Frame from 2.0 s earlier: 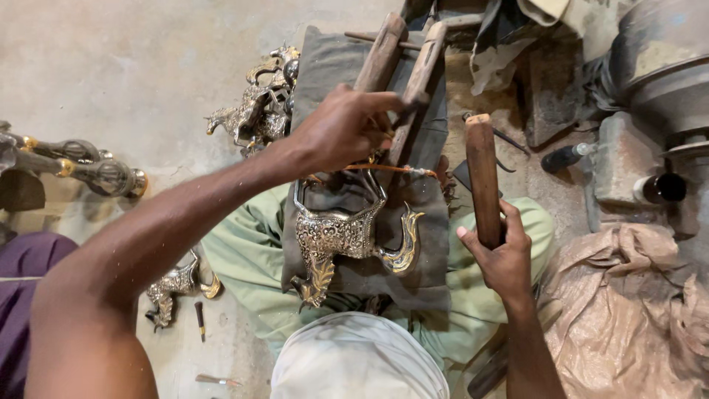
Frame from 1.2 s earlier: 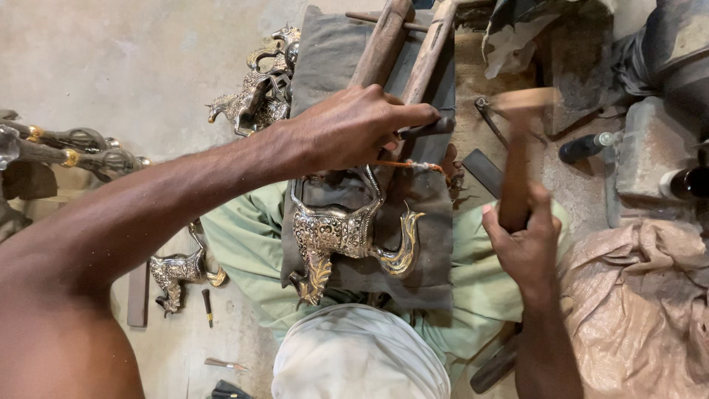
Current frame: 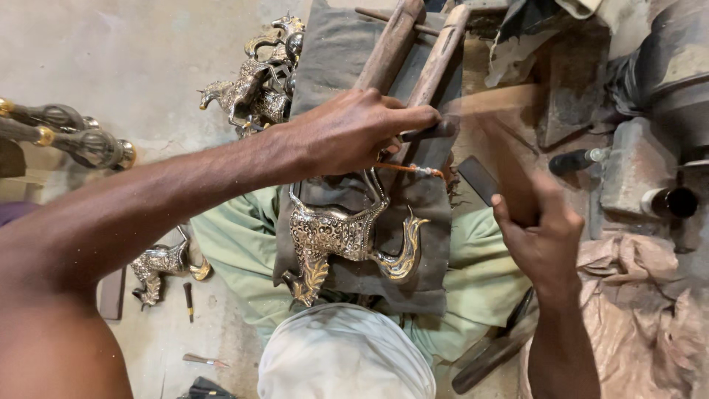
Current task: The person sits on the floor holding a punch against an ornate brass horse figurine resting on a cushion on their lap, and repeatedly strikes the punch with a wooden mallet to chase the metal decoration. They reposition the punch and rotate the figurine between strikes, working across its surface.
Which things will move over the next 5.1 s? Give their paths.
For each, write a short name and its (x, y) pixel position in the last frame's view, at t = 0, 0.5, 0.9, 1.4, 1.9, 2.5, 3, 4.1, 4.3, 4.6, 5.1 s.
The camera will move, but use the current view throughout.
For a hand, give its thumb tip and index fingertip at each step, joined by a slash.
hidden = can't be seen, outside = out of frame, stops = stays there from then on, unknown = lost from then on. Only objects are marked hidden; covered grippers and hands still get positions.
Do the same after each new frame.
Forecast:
wooden mallet stick: (512, 166) (506, 162) (600, 155) (617, 158) (640, 155) (584, 142) (683, 135) (563, 132) (607, 115) (598, 106) (545, 134)
dark metal punch: (425, 133) (422, 135) (431, 136) (433, 138) (431, 136) (431, 135) (436, 134) (441, 135) (443, 134) (443, 130) (428, 133)
left hand: (388, 144)/(430, 121) (394, 147)/(442, 120) (402, 150)/(449, 127) (403, 152)/(449, 125) (406, 150)/(450, 124) (402, 158)/(444, 122) (415, 163)/(452, 117) (428, 153)/(462, 118) (418, 159)/(454, 120) (419, 152)/(457, 105) (412, 159)/(446, 102)
right hand: (495, 201)/(526, 185) (508, 200)/(541, 173) (526, 195)/(557, 173) (534, 195)/(563, 177) (546, 189)/(569, 178) (556, 189)/(586, 165) (571, 181)/(614, 159) (617, 156)/(632, 142) (617, 156)/(651, 124) (617, 161)/(633, 139) (614, 153)/(638, 114)

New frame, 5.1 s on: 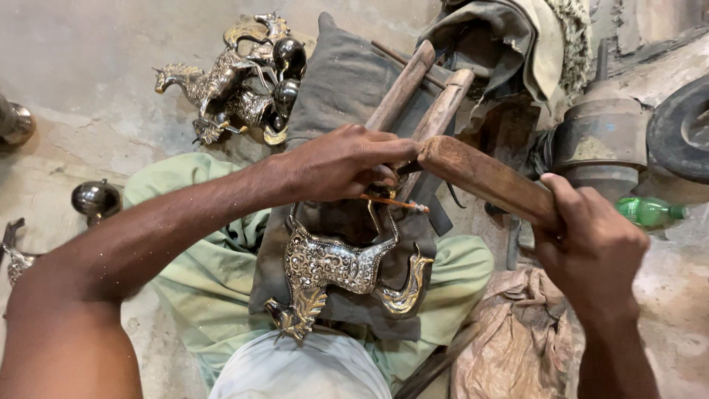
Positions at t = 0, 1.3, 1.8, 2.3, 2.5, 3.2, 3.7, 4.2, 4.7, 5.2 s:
wooden mallet stick: (493, 183) (518, 167) (542, 129) (530, 108) (510, 122) (486, 134) (480, 121) (469, 115) (458, 116) (459, 115)
dark metal punch: (408, 167) (394, 162) (390, 157) (381, 157) (379, 155) (370, 156) (363, 153) stops
left hand: (387, 187)/(430, 144) (373, 176)/(403, 147) (373, 174)/(399, 147) (364, 170)/(387, 148) (365, 169)/(389, 148) (365, 166)/(383, 144) (372, 169)/(383, 145) (375, 167)/(381, 145) (370, 162)/(378, 109) (372, 159)/(387, 112)
right hand: (539, 206)/(562, 181) (531, 198)/(553, 159) (536, 180)/(564, 141) (538, 160)/(554, 113) (540, 152)/(562, 109) (547, 140)/(556, 103) (540, 141)/(554, 100) (540, 134)/(555, 93) (534, 131)/(545, 91) (527, 124)/(538, 89)

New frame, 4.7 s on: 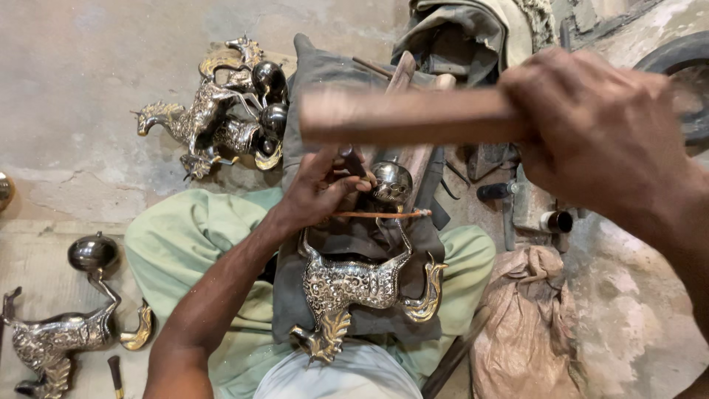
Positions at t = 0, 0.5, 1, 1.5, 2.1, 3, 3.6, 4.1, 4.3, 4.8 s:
wooden mallet stick: (443, 116) (444, 115) (436, 119) (474, 146) (451, 185) (467, 185) (468, 189) (475, 199) (474, 207) (445, 207)
dark metal punch: (353, 162) (356, 163) (355, 166) (408, 158) (405, 167) (399, 170) (405, 181) stops
left hand: (363, 171)/(364, 119) (365, 168)/(374, 121) (367, 170)/(378, 134) (399, 177)/(420, 134) (371, 180)/(418, 156) (366, 174)/(410, 158) (373, 192)/(416, 170) (378, 201)/(411, 173) (374, 197)/(412, 172) (385, 205)/(412, 172)
right hand: (517, 122)/(522, 83) (509, 116)/(515, 82) (510, 124)/(510, 86) (478, 185)/(507, 165) (439, 211)/(452, 207) (445, 211)/(456, 206) (441, 219)/(458, 212) (441, 232)/(460, 213) (441, 238)/(461, 219) (444, 238)/(462, 221)

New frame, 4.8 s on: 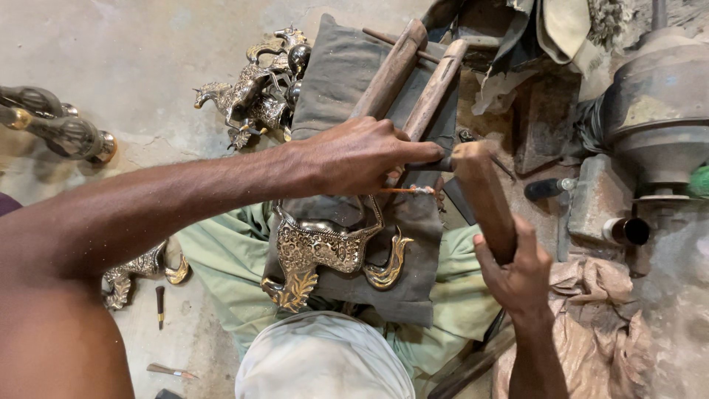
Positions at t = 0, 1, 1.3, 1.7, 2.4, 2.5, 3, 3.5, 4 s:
wooden mallet stick: (487, 204) (507, 206) (534, 207) (545, 206) (616, 201) (540, 201) (651, 208) (538, 202) (567, 197)
dark metal punch: (424, 166) (424, 166) (428, 167) (430, 167) (438, 165) (439, 166) (439, 165) (432, 166) (429, 164)
left hand: (405, 189)/(436, 156) (401, 179)/(443, 155) (402, 178)/(448, 156) (403, 180)/(449, 158) (410, 172)/(459, 156) (403, 173)/(458, 156) (399, 174)/(461, 149) (394, 167)/(462, 146) (401, 174)/(449, 149)
right hand: (482, 239)/(507, 222) (491, 239)/(527, 219) (496, 241)/(525, 221) (509, 240)/(542, 219) (535, 236)/(585, 212) (530, 242)/(579, 218) (551, 245)/(608, 213) (551, 243)/(592, 225) (568, 246)/(621, 200)

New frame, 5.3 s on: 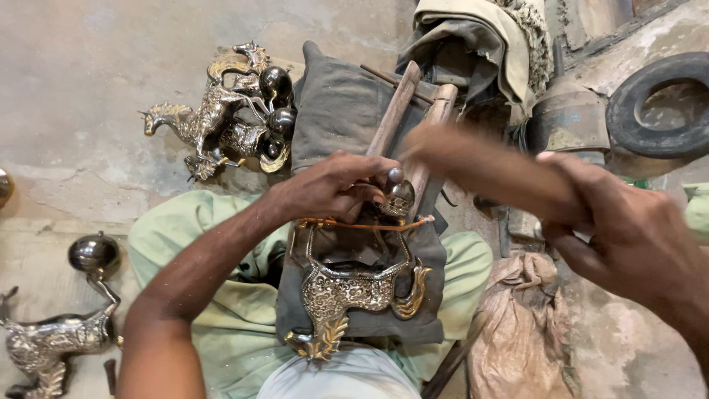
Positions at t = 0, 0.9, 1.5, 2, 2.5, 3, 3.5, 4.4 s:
wooden mallet stick: (504, 177) (439, 159) (409, 167) (395, 280) (392, 285) (366, 288) (378, 278) (434, 246)
dark metal punch: (391, 181) (356, 180) (349, 192) (268, 193) (230, 160) (365, 147) (372, 162) (395, 200)
ornate brass horse figurine: (347, 292) (347, 292) (347, 292) (347, 292) (339, 293) (369, 288) (369, 303) (369, 303)
left hand: (378, 196)/(402, 171) (361, 191)/(376, 175) (354, 191)/(372, 171) (291, 203)/(267, 171) (246, 177)/(229, 143) (387, 184)/(365, 138) (368, 190)/(372, 164) (363, 204)/(402, 189)
right hand: (546, 229)/(545, 159) (512, 213)/(500, 153) (492, 209)/(465, 145) (396, 339)/(396, 276) (382, 340)/(364, 291) (360, 330)/(346, 301) (358, 313)/(360, 294) (405, 285)/(424, 258)

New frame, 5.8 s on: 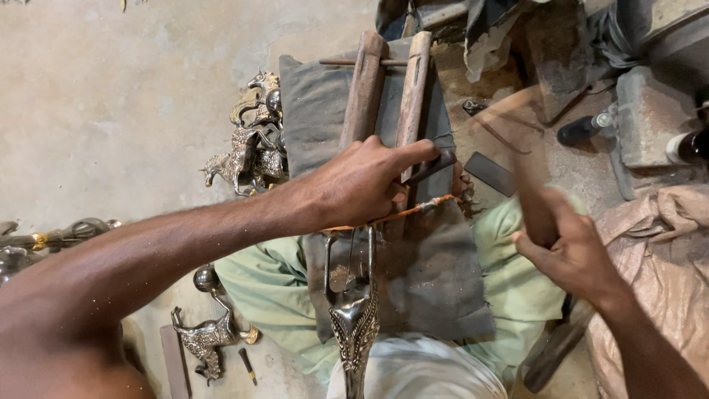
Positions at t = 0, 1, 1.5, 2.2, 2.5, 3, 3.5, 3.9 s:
wooden mallet stick: (530, 183) (533, 169) (554, 148) (514, 175) (519, 158) (565, 122) (508, 165) (523, 149)
dark metal punch: (428, 170) (422, 166) (417, 167) (409, 167) (409, 164) (403, 164) (396, 166) (396, 164)
left hand: (396, 193)/(430, 156) (395, 191)/(424, 154) (391, 191)/(418, 155) (386, 189)/(425, 146) (384, 188)/(422, 142) (375, 186)/(413, 143) (381, 187)/(402, 145) (378, 188)/(404, 145)
right hand: (515, 236)/(534, 193) (527, 224)/(545, 180) (532, 221)/(548, 177) (532, 213)/(549, 163) (533, 214)/(542, 162) (534, 201)/(555, 150) (539, 203)/(549, 142) (541, 190)/(549, 133)

